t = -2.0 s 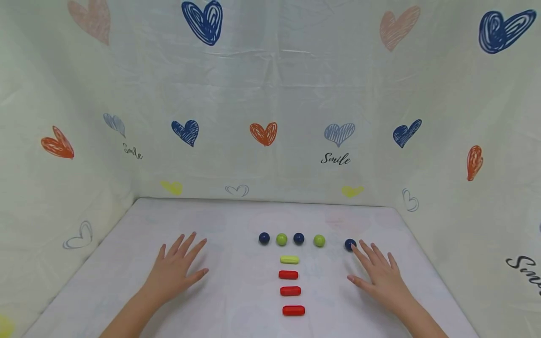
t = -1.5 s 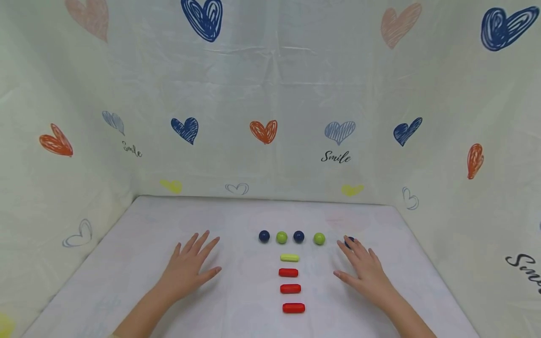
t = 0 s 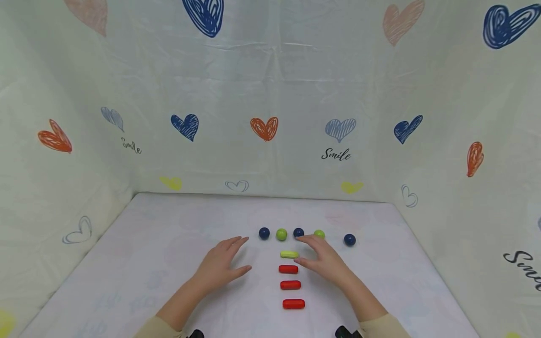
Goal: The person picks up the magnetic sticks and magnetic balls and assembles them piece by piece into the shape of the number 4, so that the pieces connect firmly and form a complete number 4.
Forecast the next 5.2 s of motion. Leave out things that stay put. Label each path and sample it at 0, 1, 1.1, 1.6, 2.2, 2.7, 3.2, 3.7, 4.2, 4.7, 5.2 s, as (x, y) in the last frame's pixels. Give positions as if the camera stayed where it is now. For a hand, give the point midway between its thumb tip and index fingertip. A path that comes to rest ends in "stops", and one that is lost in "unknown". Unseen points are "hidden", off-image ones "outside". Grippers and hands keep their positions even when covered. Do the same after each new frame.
lime green magnetic stick: (289, 254) (289, 254) (289, 254) (288, 253) (288, 253) (282, 251) (271, 250) (262, 253) (258, 255) stops
left hand: (245, 256) (259, 263) (260, 264) (261, 266) (260, 264) (256, 261) (248, 255) (242, 254) stops
right hand: (293, 251) (283, 255) (282, 256) (280, 257) (280, 258) (273, 256) (264, 255) (255, 254) stops

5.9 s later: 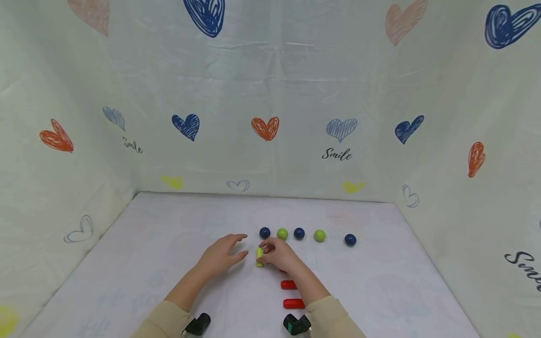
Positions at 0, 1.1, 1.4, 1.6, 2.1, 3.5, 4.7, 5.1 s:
dark blue magnetic ball: (265, 233) (265, 233) (265, 233) (265, 233) (265, 232) (257, 233) (256, 239) (256, 240)
left hand: (244, 247) (254, 233) (255, 231) (257, 230) (261, 232) (254, 233) (252, 238) (253, 239)

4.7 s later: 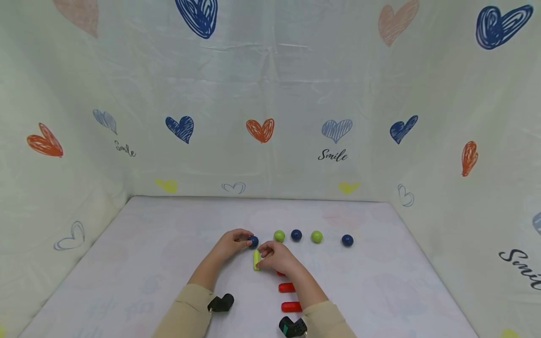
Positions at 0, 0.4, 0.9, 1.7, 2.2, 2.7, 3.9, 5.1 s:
lime green magnetic stick: (256, 260) (256, 260) (256, 259) (254, 258) (253, 258) (254, 257) (254, 250) (254, 248)
right hand: (253, 262) (253, 261) (253, 261) (253, 259) (254, 258) (262, 249) (276, 231) (273, 238)

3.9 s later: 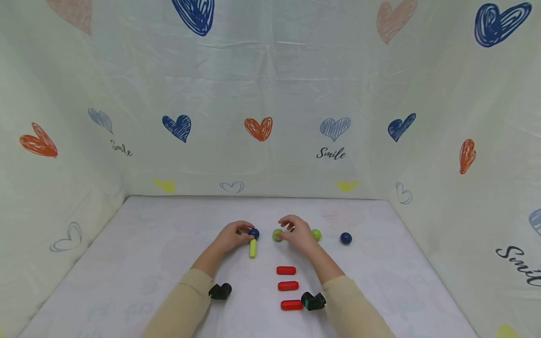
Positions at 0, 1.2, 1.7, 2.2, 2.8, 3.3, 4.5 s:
lime green magnetic ball: (277, 235) (278, 234) (278, 233) (276, 235) (275, 239) (270, 247) (261, 256)
right hand: (275, 230) (272, 237) (271, 236) (271, 237) (269, 241) (265, 249) (256, 260)

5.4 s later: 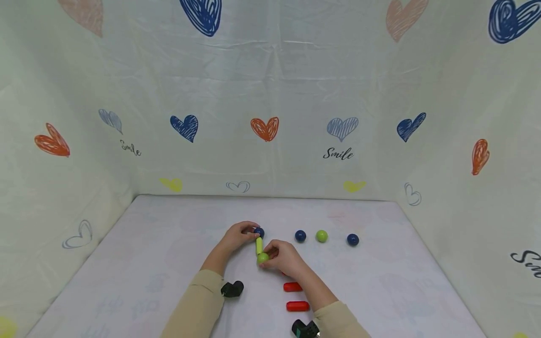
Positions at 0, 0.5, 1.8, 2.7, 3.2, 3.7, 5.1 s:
left hand: (256, 233) (257, 233) (249, 237) (255, 246) (259, 254) (262, 256) (261, 258)
right hand: (258, 263) (258, 263) (257, 260) (275, 261) (281, 266) (286, 273) (287, 272)

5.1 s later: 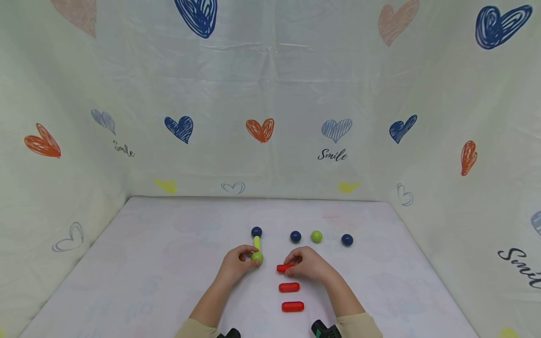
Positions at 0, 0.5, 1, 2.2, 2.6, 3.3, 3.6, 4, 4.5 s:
red magnetic stick: (285, 268) (282, 260) (277, 256) (272, 257) stops
right hand: (283, 272) (279, 266) (275, 262) (269, 261) (269, 261) (267, 262) (269, 262) (274, 261) (282, 254)

